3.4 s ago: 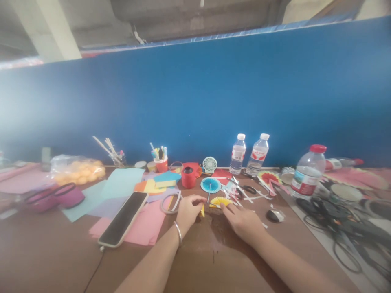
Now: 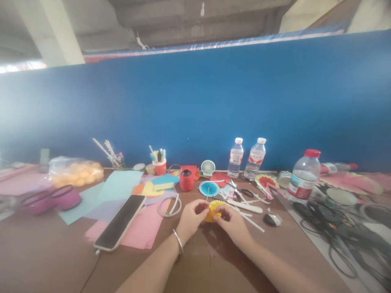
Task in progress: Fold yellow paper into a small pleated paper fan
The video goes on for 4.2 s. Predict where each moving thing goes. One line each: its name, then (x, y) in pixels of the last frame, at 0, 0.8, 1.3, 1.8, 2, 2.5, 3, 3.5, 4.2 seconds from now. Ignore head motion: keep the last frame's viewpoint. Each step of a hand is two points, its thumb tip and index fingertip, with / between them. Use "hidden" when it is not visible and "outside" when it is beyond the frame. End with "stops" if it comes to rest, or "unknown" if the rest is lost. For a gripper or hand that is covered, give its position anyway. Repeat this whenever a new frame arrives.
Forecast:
left hand: (208, 211)/(210, 205) (214, 215)/(213, 213) (212, 216)/(210, 213) (211, 213)/(212, 205) (211, 213)/(212, 205) (213, 217)/(215, 213) (208, 208)/(208, 205) (212, 214)/(213, 213) (205, 205)/(204, 205)
right hand: (216, 217)/(215, 213) (217, 222)/(215, 211) (217, 217)/(218, 201) (217, 213)/(216, 211) (218, 212)/(217, 211) (217, 214)/(216, 211) (220, 212)/(219, 211) (223, 211)/(219, 214) (218, 214)/(218, 222)

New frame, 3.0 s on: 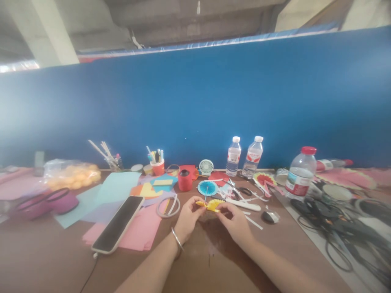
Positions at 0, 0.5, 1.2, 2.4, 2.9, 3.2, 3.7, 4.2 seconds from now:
yellow pleated paper piece: (208, 206) (214, 217) (207, 207) (206, 226) (205, 229) (205, 226) (207, 222) (207, 229)
white backing paper strip: (173, 204) (173, 204) (173, 204) (179, 190) (198, 210) (195, 216) stops
left hand: (206, 208)/(206, 205) (210, 214)/(211, 212) (203, 205)/(202, 204) (179, 195)/(180, 199) (193, 203)/(196, 206) (209, 232)/(212, 226) (206, 223)/(208, 224) (184, 200)/(190, 201)
right hand: (219, 211)/(217, 211) (222, 210)/(217, 214) (217, 214)/(216, 221) (216, 220)/(216, 224) (217, 223)/(216, 221) (217, 221)/(217, 220) (219, 218)/(215, 216) (220, 221)/(218, 226)

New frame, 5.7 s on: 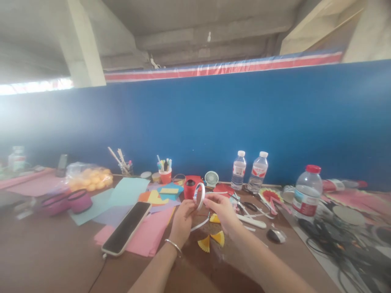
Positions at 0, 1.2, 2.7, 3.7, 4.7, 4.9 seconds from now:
white tape roll: (199, 196) (198, 198) (194, 207) (200, 203) (195, 212) (194, 212)
piece of white double-sided tape: hidden hidden hidden (214, 198) (205, 210) (203, 211)
left hand: (193, 213)/(198, 209) (200, 216)/(207, 212) (199, 217)/(199, 209) (196, 207)/(200, 212) (199, 217)/(200, 224) (198, 216)/(201, 222)
right hand: (205, 199)/(203, 200) (205, 206)/(202, 208) (207, 211)/(204, 210) (223, 192)/(221, 196) (208, 210)/(202, 204) (205, 215)/(199, 207)

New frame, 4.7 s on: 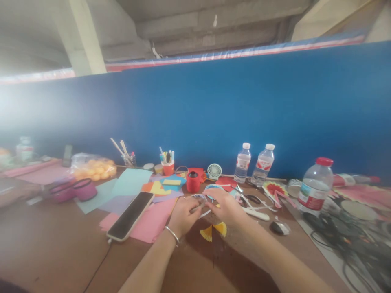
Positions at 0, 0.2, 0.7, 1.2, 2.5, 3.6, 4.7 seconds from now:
yellow pleated paper piece: (213, 231) (213, 231) (213, 231) (213, 231) (206, 219) (203, 218) (196, 202)
white tape roll: (197, 203) (196, 202) (189, 205) hidden (175, 205) stops
piece of white double-sided tape: (207, 201) (205, 201) (201, 202) (203, 203) (218, 193) (230, 186) (202, 228)
left hand: (201, 207)/(202, 214) (201, 207)/(203, 212) (196, 205)/(200, 211) (199, 204)/(201, 211) (205, 210)/(207, 208) (206, 210)/(207, 202) (199, 207)/(195, 197)
right hand: (211, 201)/(205, 195) (208, 205)/(202, 198) (207, 204)/(206, 201) (206, 208)/(204, 210) (221, 189)/(221, 191) (230, 183)/(233, 182) (198, 207)/(202, 212)

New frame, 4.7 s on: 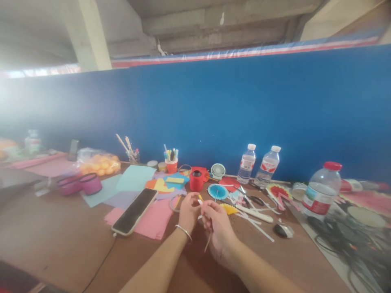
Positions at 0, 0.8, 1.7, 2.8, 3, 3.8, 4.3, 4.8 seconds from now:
yellow pleated paper piece: (200, 200) (201, 199) (204, 203) (207, 206) (207, 207) (205, 206) stops
piece of white double-sided tape: (206, 226) (210, 216) (209, 212) (210, 210) (210, 211) (206, 204) (203, 202) (203, 201)
left hand: (202, 205)/(199, 195) (204, 201)/(202, 195) (203, 199)/(201, 195) (207, 202)/(206, 199) (207, 201)/(205, 199) (204, 200)/(203, 200) stops
right hand: (203, 205)/(206, 210) (209, 201)/(211, 205) (209, 201)/(211, 206) (211, 202)/(211, 206) (210, 202)/(210, 206) (208, 202)/(207, 207) stops

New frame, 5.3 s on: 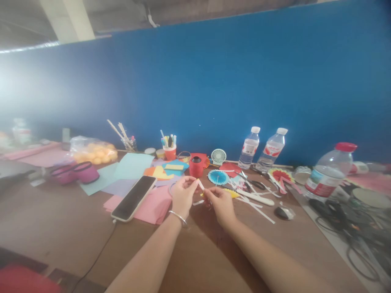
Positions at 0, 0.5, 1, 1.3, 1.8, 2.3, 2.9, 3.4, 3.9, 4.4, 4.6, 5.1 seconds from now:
yellow pleated paper piece: (202, 191) (202, 193) (204, 183) (201, 185) (199, 185) (199, 185) (198, 181) (198, 182) (197, 182) (196, 182) (196, 182) (196, 178)
left hand: (198, 181)/(196, 181) (198, 181)/(195, 181) (204, 185)/(199, 177) (200, 184)/(196, 178) (198, 183)/(192, 178) (198, 183)/(191, 179) (201, 185)/(194, 178) (200, 184)/(192, 179) (198, 183)/(190, 176) (198, 183)/(189, 177) (199, 183)/(188, 178) (201, 186)/(193, 177)

